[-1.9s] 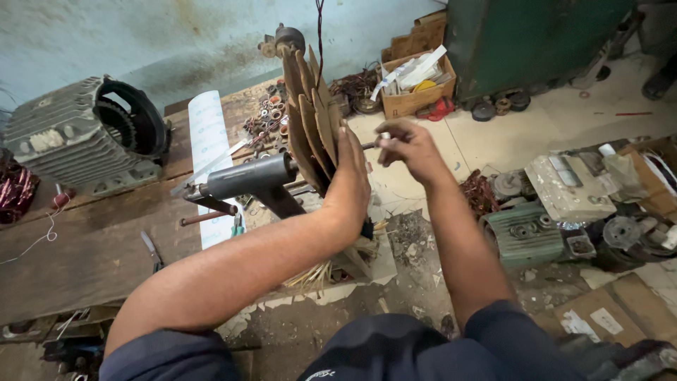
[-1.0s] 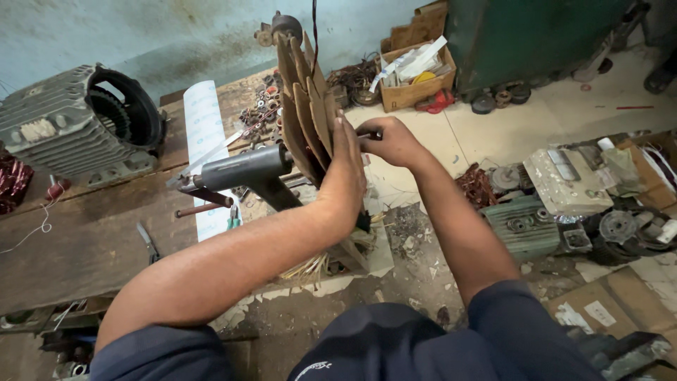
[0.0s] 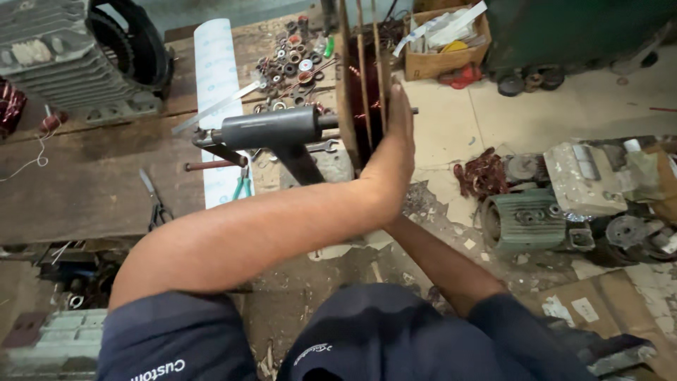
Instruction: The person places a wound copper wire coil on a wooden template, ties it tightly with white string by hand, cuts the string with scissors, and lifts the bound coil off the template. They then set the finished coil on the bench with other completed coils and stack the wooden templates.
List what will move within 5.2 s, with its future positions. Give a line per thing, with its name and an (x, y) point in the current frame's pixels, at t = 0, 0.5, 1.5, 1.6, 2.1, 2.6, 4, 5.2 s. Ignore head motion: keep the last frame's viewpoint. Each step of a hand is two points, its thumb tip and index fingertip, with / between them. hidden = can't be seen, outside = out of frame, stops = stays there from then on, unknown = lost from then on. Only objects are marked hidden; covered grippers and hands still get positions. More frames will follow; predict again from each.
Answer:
red-striped wooden template: (381, 90) (391, 92) (380, 107) (383, 107) (384, 106) (463, 97) (181, 310) (153, 244)
stack of plain wooden templates: (360, 90) (371, 98) (356, 105) (356, 106) (357, 106) (433, 88) (170, 342) (146, 274)
copper wire coil: (374, 104) (382, 107) (368, 107) (369, 109) (369, 106) (444, 106) (178, 329) (114, 267)
left hand: (366, 148)/(393, 109) (370, 155)/(393, 114) (401, 206)/(381, 182) (380, 198)/(342, 175) (387, 179)/(352, 158) (456, 172)/(421, 145) (141, 368)/(109, 340) (15, 280)/(26, 267)
right hand: (348, 200)/(349, 186) (349, 193)/(348, 186) (386, 98)/(354, 62) (389, 98)/(357, 66) (391, 100)/(361, 58) (477, 86)/(468, 37) (189, 288)/(201, 267) (133, 238)/(145, 239)

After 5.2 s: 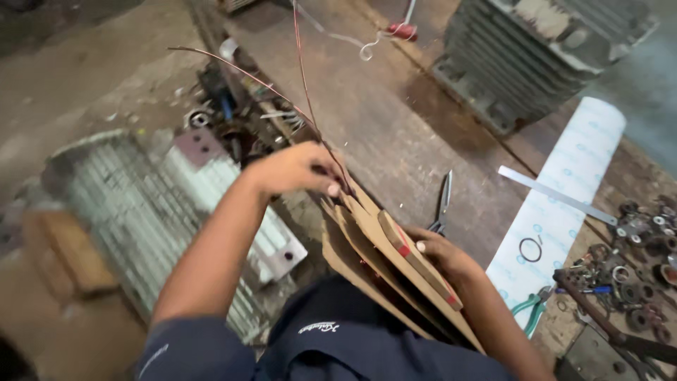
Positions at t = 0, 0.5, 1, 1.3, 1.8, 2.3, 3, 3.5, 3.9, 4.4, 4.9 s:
red-striped wooden template: (415, 259) (414, 238) (396, 166) (376, 139) (364, 140) (366, 133) (366, 124) (366, 139) (367, 142) (453, 214) (507, 242)
stack of plain wooden templates: (383, 275) (380, 251) (375, 191) (363, 165) (342, 160) (338, 155) (337, 146) (365, 135) stops
copper wire coil: (389, 259) hidden hidden hidden hidden hidden hidden hidden hidden (364, 140) (364, 140)
left hand: (334, 194)/(344, 186) (346, 261)/(365, 246) (348, 173)/(351, 182) (340, 125)/(331, 141) (316, 123)/(320, 150) (316, 129)/(322, 165) (300, 107)/(291, 108) (308, 111)/(304, 109) (303, 111)/(300, 108) (443, 145)/(450, 139) (505, 202)/(516, 192)
right hand: (420, 248)/(394, 230) (421, 228)/(410, 219) (403, 160)/(406, 151) (377, 127)/(396, 116) (365, 132)/(390, 121) (369, 135)/(396, 119) (367, 131)/(404, 106) (427, 183)/(441, 193) (429, 184)/(439, 188) (458, 317)/(466, 323) (465, 339)/(483, 362)

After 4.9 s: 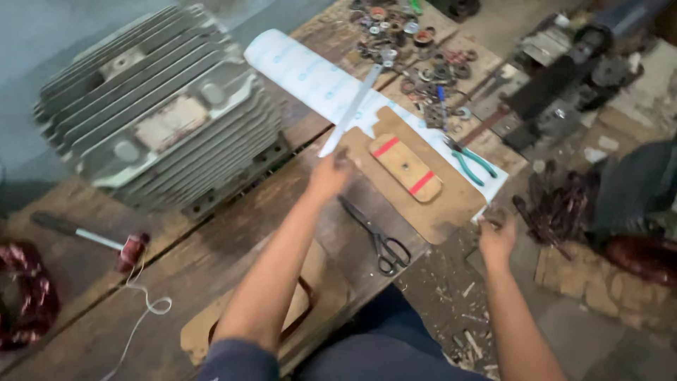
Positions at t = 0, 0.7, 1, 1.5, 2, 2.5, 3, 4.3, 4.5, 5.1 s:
copper wire coil: (296, 307) (296, 307) (296, 307) (296, 307) (296, 307) (296, 307) (296, 307) (281, 302) (283, 303) (285, 307)
white string: (153, 307) (153, 307) (153, 307) (151, 309) (158, 306) (91, 343) (183, 279) (182, 311) stops
left hand: (362, 162)/(347, 146) (280, 350)/(240, 302) (286, 327)/(248, 288) (288, 341)/(246, 302) (235, 360)/(199, 332) (185, 255)/(164, 240) (149, 323)/(141, 320) (286, 348)/(246, 286) (284, 348)/(246, 288) (285, 351)/(246, 294)
right hand: (485, 211)/(502, 197) (305, 303)/(279, 267) (287, 294)/(267, 269) (143, 280)/(132, 270) (111, 277)/(114, 269) (104, 210)/(98, 216) (298, 138)/(295, 123) (293, 282)/(283, 258) (294, 279)/(290, 260) (292, 282)/(280, 264)

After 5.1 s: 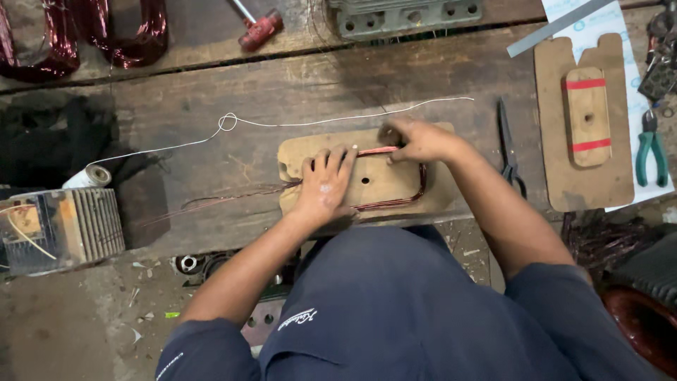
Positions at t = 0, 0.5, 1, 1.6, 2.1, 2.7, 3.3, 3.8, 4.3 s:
white string: (288, 126) (288, 126) (288, 126) (288, 126) (288, 126) (288, 126) (281, 125) (295, 128) (315, 114)
left hand: (352, 214)/(352, 146) (353, 196)/(341, 138) (331, 169)/(330, 157) (334, 165)/(331, 155) (330, 160)/(330, 150) (342, 160)/(344, 146) (335, 160)/(336, 150) (346, 157)/(347, 148) (351, 156)/(350, 146)
right hand: (391, 161)/(384, 137) (386, 164)/(382, 148) (389, 165)/(391, 147) (392, 159)/(394, 146) (366, 162)/(370, 148) (362, 160)/(367, 147) (444, 108)/(443, 101) (459, 99)/(455, 88) outside

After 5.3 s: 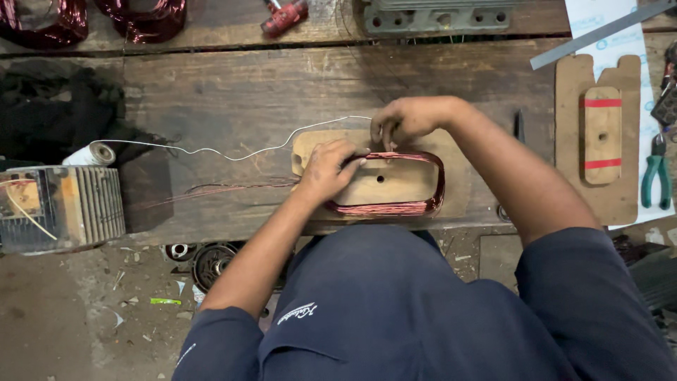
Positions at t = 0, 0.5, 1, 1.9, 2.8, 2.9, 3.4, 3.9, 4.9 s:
left hand: (363, 163)/(361, 153) (365, 159)/(365, 149) (363, 161)/(362, 151) (365, 159)/(362, 149) (364, 158)/(363, 148) (364, 159)/(361, 148) (358, 160)/(361, 147) (375, 136)/(381, 126) (375, 116)/(381, 115)
right hand: (397, 145)/(376, 144) (387, 148)/(377, 147) (387, 146)/(377, 145) (394, 160)/(376, 159) (381, 158)/(372, 158) (381, 154)/(372, 151) (386, 150)/(376, 143) (387, 146)/(375, 139) (395, 145)/(392, 133)

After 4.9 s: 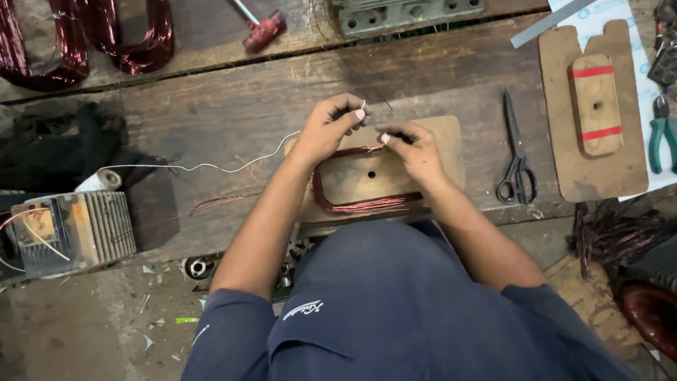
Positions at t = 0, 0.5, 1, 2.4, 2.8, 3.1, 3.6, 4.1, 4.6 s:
white string: (264, 158) (267, 156) (274, 148) (283, 149) stops
left hand: (360, 114)/(367, 112) (379, 120)/(384, 118) (363, 85)/(366, 69) (360, 142)/(363, 138) (367, 137)/(352, 139) (357, 140)/(359, 135) (361, 160)/(364, 138) (362, 164)/(367, 141) (363, 154)/(362, 141)
right hand: (386, 140)/(382, 130) (376, 137)/(377, 135) (372, 141)/(373, 137) (378, 142)/(378, 132) (367, 155)/(367, 146) (379, 142)/(380, 138) stops

